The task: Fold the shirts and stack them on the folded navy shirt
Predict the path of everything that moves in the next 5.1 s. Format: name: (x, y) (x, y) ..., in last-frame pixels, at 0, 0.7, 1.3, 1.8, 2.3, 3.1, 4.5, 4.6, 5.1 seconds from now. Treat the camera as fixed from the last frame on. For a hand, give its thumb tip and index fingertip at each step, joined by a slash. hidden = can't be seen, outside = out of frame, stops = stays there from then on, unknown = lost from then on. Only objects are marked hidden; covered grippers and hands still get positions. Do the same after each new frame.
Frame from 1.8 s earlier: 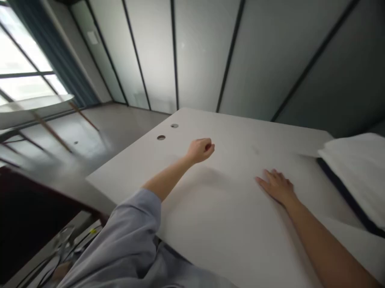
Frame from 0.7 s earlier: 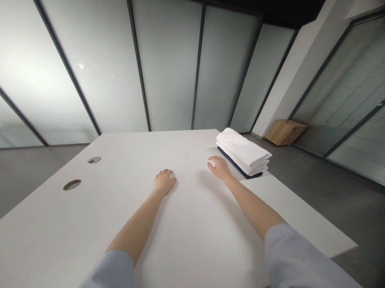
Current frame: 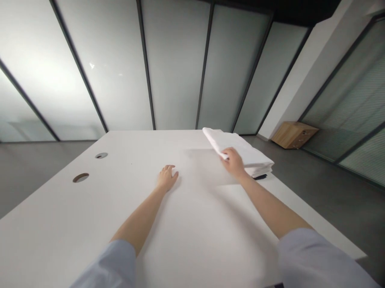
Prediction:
white shirt: (227, 144) (193, 167) (183, 174) (187, 180) (189, 187) (184, 175) (89, 182) (72, 192) (70, 190)
white shirt: (257, 162) (257, 162) (257, 162) (257, 162) (257, 162) (257, 162) (257, 162) (257, 162) (248, 151)
left hand: (176, 173)/(175, 167) (182, 179)/(182, 176) (157, 165)/(149, 156) (178, 176)/(173, 168) (179, 177)/(183, 172) (129, 162)/(129, 156) (96, 182)/(71, 173) (100, 184)/(75, 171) (171, 170)/(169, 156)
right hand: (221, 157)/(219, 154) (218, 163)/(215, 165) (199, 179)/(199, 174) (210, 171)/(209, 169) (191, 170)/(186, 174) (207, 167)/(210, 164) (225, 166)/(223, 168) (238, 161)/(235, 162) (257, 156)/(262, 156)

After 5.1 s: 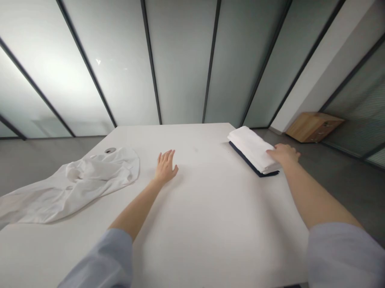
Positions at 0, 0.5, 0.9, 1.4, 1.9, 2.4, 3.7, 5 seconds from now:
white shirt: (256, 146) (236, 143) (193, 159) (190, 162) (189, 170) (194, 177) (201, 173) (99, 168)
left hand: (175, 165)/(174, 151) (183, 167)/(179, 155) (193, 183)/(191, 169) (166, 157)/(170, 158) (178, 169)/(172, 163) (183, 172)/(183, 155) (189, 167)/(187, 169) (102, 169)/(92, 163)
right hand: (267, 151)/(272, 151) (230, 146)/(230, 143) (199, 169)/(198, 165) (221, 158)/(218, 159) (209, 166)/(210, 165) (197, 171)/(195, 172) (204, 166)/(204, 160) (221, 161)/(220, 164)

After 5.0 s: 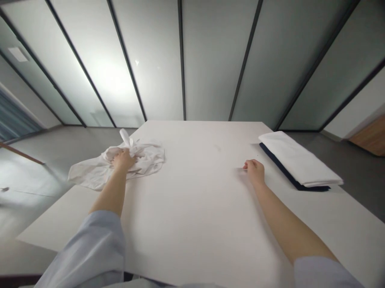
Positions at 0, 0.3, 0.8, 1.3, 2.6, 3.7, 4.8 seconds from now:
white shirt: (300, 158) (300, 158) (293, 153) (276, 149) (207, 163) (217, 177) (218, 170)
left hand: (134, 154)/(127, 148) (149, 146)/(137, 135) (206, 171)/(206, 163) (206, 169)/(205, 161) (179, 152)/(168, 147) (207, 173)/(210, 172) (214, 177)/(208, 155)
right hand: (247, 163)/(245, 166) (247, 162)/(245, 166) (303, 155)/(305, 152) (274, 154)/(274, 151) (227, 170)/(226, 165) (223, 164)/(215, 165) unknown

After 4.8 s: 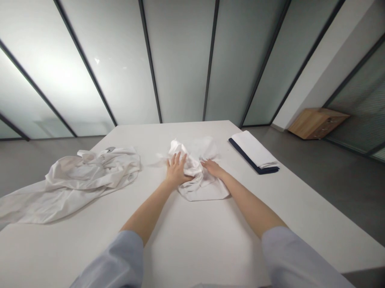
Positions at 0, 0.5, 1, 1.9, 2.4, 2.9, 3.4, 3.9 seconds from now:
white shirt: (196, 170) (195, 171) (112, 142) (77, 171) stops
white shirt: (254, 149) (254, 149) (254, 149) (254, 149) (252, 148) (216, 149) (189, 157) (179, 155)
left hand: (193, 177)/(185, 156) (187, 175)/(187, 169) (115, 144)/(104, 134) (181, 167)/(181, 160) (181, 170)/(181, 166) (183, 169)/(181, 160) (191, 173)/(185, 166) (144, 161)/(141, 156)

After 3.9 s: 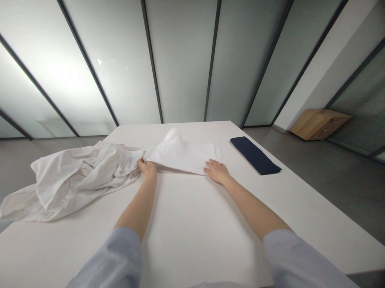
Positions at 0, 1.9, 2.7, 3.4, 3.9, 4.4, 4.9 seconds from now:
white shirt: (180, 155) (202, 165) (157, 139) (97, 156) (101, 157) stops
navy shirt: (254, 155) (254, 155) (254, 155) (254, 155) (250, 152) (234, 153) (187, 155)
right hand: (204, 169)/(204, 165) (221, 156)/(224, 158) (223, 153)/(218, 161) (215, 156)/(214, 163) (253, 154)/(255, 152) (236, 161)/(242, 157) (203, 162)/(201, 163)

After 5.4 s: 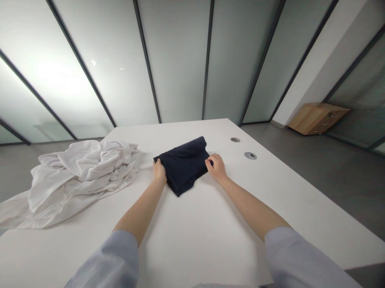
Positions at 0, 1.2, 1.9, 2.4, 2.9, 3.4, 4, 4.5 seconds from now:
navy shirt: (182, 164) (186, 167) (191, 171) (192, 173) (200, 163) (190, 173) (110, 120) (92, 159)
left hand: (163, 159)/(162, 155) (143, 155)/(141, 151) (184, 172)/(175, 157) (178, 172)/(184, 166) (163, 159)/(163, 163) (188, 182)/(192, 166) (117, 131)/(109, 112) (109, 161)/(96, 146)
right hand: (206, 161)/(205, 163) (202, 167)/(204, 161) (210, 158)/(208, 157) (203, 160)/(198, 160) (223, 153)/(227, 152) (195, 163)/(190, 169) (215, 154)/(214, 160) (212, 156)/(212, 162)

